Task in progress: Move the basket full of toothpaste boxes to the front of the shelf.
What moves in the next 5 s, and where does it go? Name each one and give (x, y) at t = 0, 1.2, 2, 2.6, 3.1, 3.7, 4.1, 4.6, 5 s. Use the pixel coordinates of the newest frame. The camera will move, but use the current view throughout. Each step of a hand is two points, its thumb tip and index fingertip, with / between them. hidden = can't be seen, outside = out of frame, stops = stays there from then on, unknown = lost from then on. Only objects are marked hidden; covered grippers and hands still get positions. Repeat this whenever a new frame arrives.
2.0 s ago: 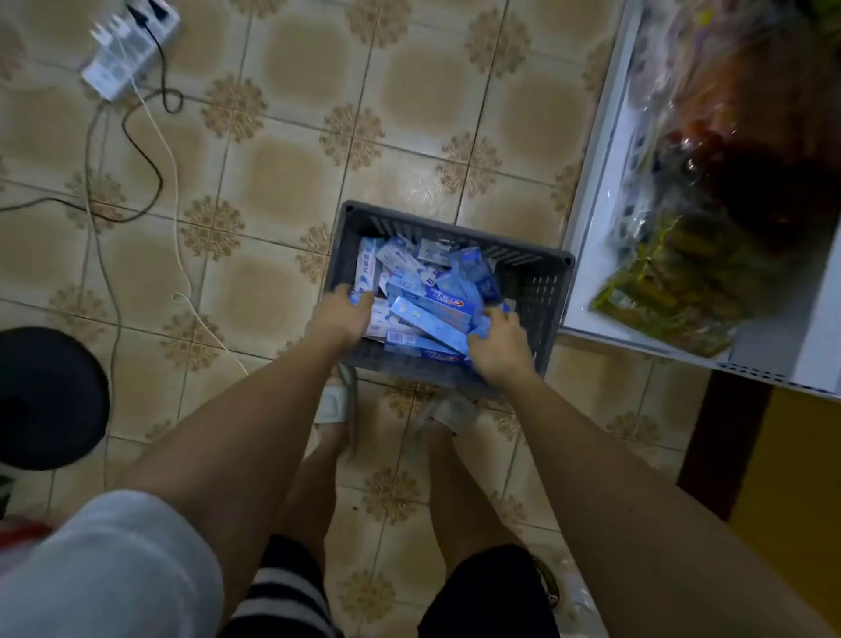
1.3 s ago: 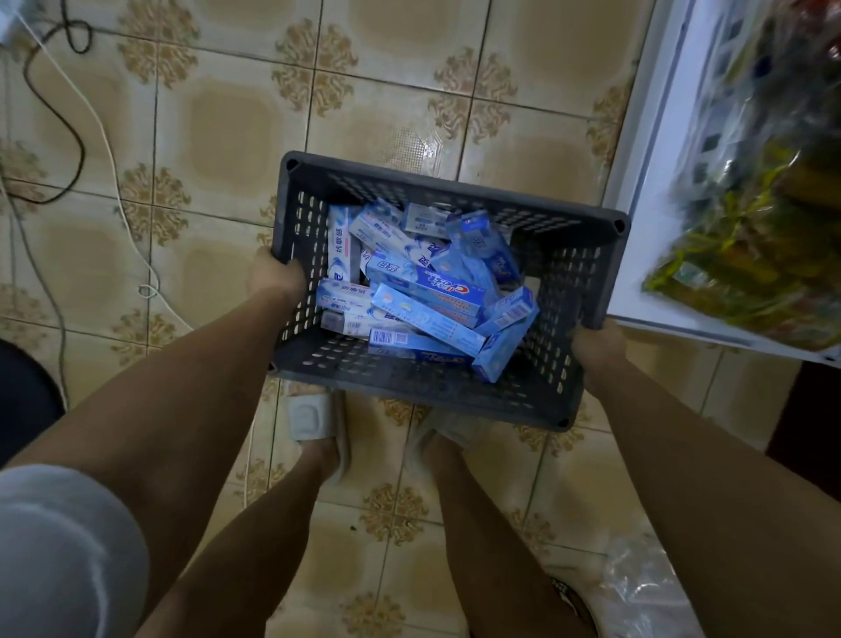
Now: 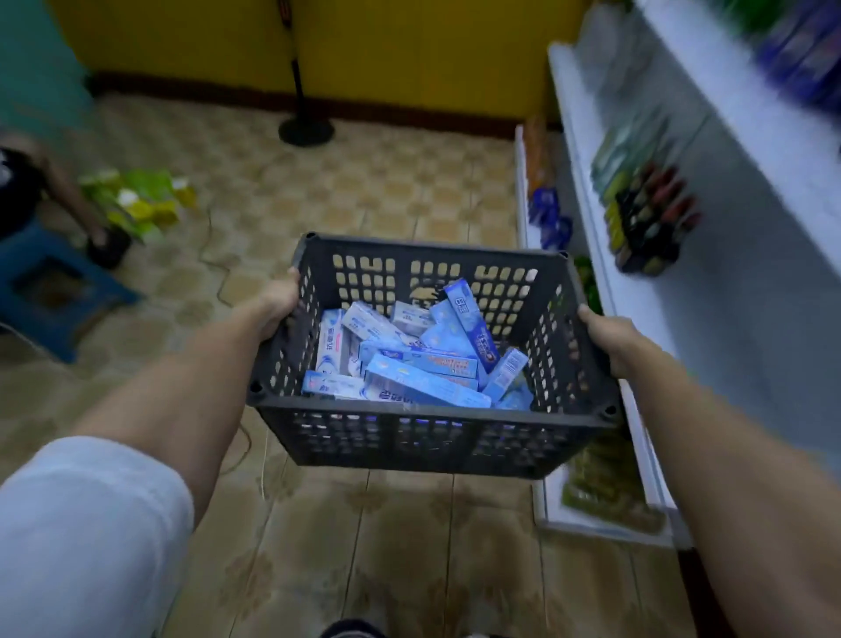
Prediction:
dark gray plastic basket: (434, 355) (437, 102) (433, 30) (446, 21) (461, 21) (504, 69) (509, 100) (494, 160) (494, 175)
left hand: (298, 263)/(305, 300) outside/(327, 12) outside outside outside (489, 23)/(483, 34) (515, 70)/(509, 74) unknown
right hand: (578, 306)/(570, 330) (559, 28)/(551, 52) outside outside (521, 1)/(519, 15) (546, 68)/(536, 76) (532, 98)/(526, 93) (505, 160)/(501, 159) (499, 176)/(495, 179)

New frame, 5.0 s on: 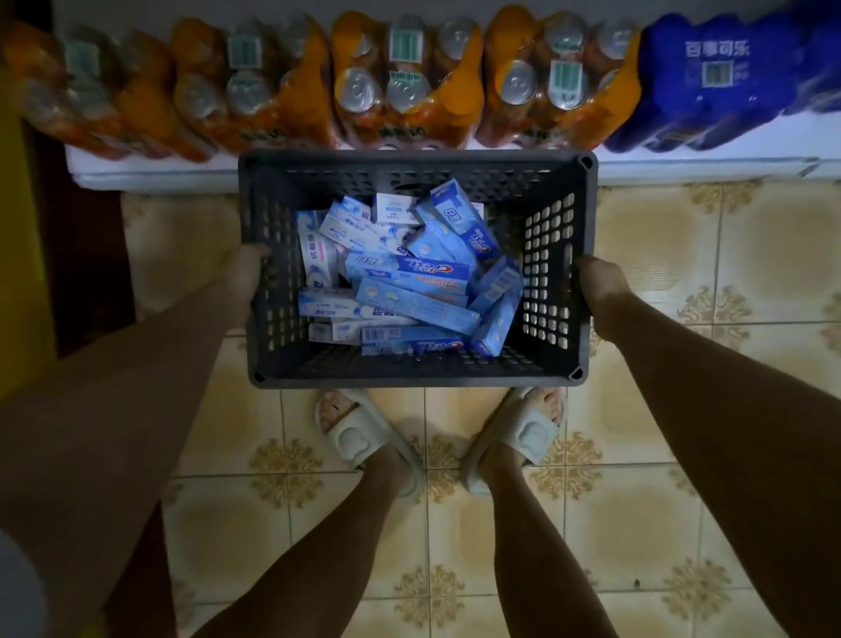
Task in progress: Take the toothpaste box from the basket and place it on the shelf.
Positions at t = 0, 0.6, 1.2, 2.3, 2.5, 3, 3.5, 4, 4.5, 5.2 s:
blue Crest toothpaste box: (417, 305) (417, 305) (419, 305) (412, 285) (411, 257) hidden hidden hidden hidden hidden
right hand: (575, 265)/(564, 278) (531, 244)/(516, 246) (473, 299)/(473, 301) (485, 279)/(499, 278) (548, 226)/(544, 228) unknown

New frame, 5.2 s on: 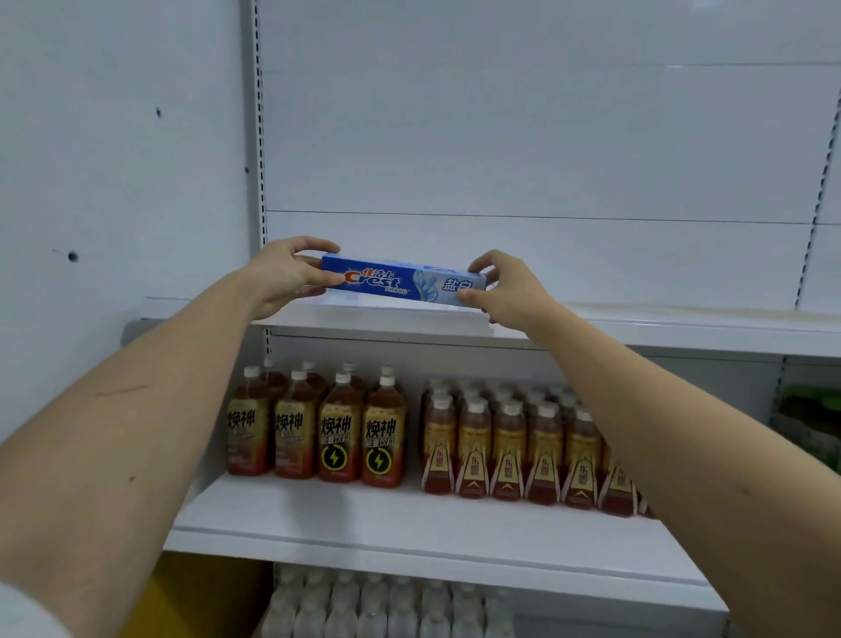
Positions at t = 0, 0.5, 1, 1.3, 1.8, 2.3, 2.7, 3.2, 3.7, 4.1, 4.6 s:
blue Crest toothpaste box: (403, 281) (423, 270) (399, 265) (396, 270) (401, 284) stops
left hand: (341, 275)/(338, 253) (372, 273)/(368, 256) (357, 269)/(360, 259) (360, 273)/(361, 265) (367, 281)/(370, 274) (372, 253)/(368, 252) (382, 201)/(377, 222) (357, 203)/(366, 232) (300, 366)/(337, 377) outside outside
right hand: (458, 292)/(470, 276) (471, 272)/(471, 255) (440, 263)/(437, 255) (436, 266)/(430, 260) (440, 277)/(437, 269) (432, 261)/(435, 263) (432, 228)/(436, 239) (472, 207)/(454, 222) (435, 363)/(414, 358) outside/(386, 631) outside

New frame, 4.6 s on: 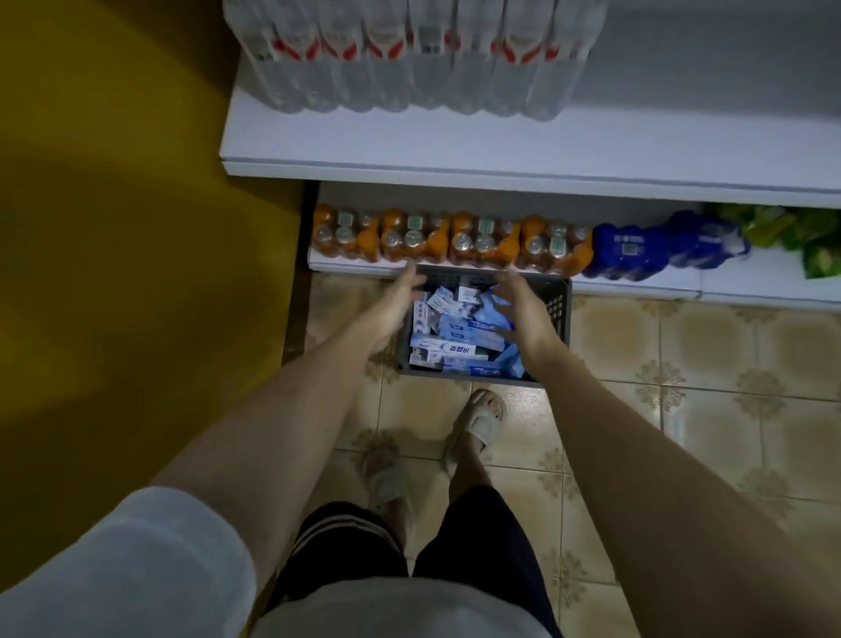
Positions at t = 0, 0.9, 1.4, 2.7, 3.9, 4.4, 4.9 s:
blue Crest toothpaste box: (470, 333) (472, 326) (467, 323) (469, 206) hidden hidden hidden
left hand: (413, 259)/(427, 277) (444, 311)/(440, 317) (439, 314)/(437, 318) (482, 195)/(478, 199) unknown
right hand: (506, 268)/(494, 274) (499, 329)/(502, 329) (494, 320)/(501, 322) (534, 219)/(518, 226) unknown

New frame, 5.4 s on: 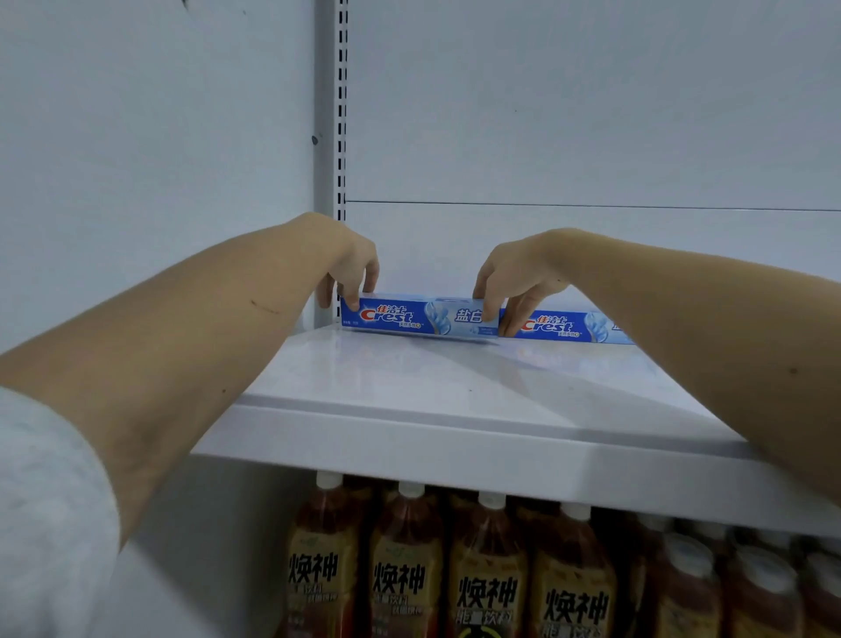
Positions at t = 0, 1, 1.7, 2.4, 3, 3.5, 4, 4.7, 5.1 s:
left hand: (351, 310)/(362, 294) (452, 215)/(430, 245) (709, 260)/(624, 317) outside outside outside outside outside outside
right hand: (491, 321)/(481, 311) (610, 226)/(597, 255) outside outside outside outside outside outside outside

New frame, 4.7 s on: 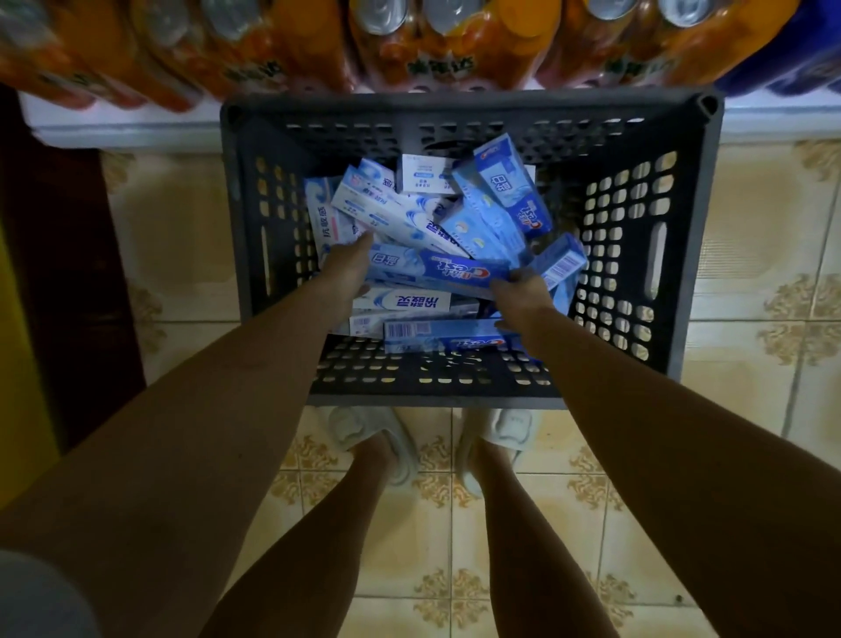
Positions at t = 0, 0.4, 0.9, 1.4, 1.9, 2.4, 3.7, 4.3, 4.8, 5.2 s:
blue Crest toothpaste box: (436, 268) (450, 275) (485, 286) hidden hidden hidden hidden hidden hidden hidden
left hand: (369, 231)/(366, 248) (382, 274)/(374, 268) (467, 388)/(481, 341) unknown
right hand: (491, 278)/(502, 281) (516, 272)/(546, 271) (510, 138)/(537, 83) unknown

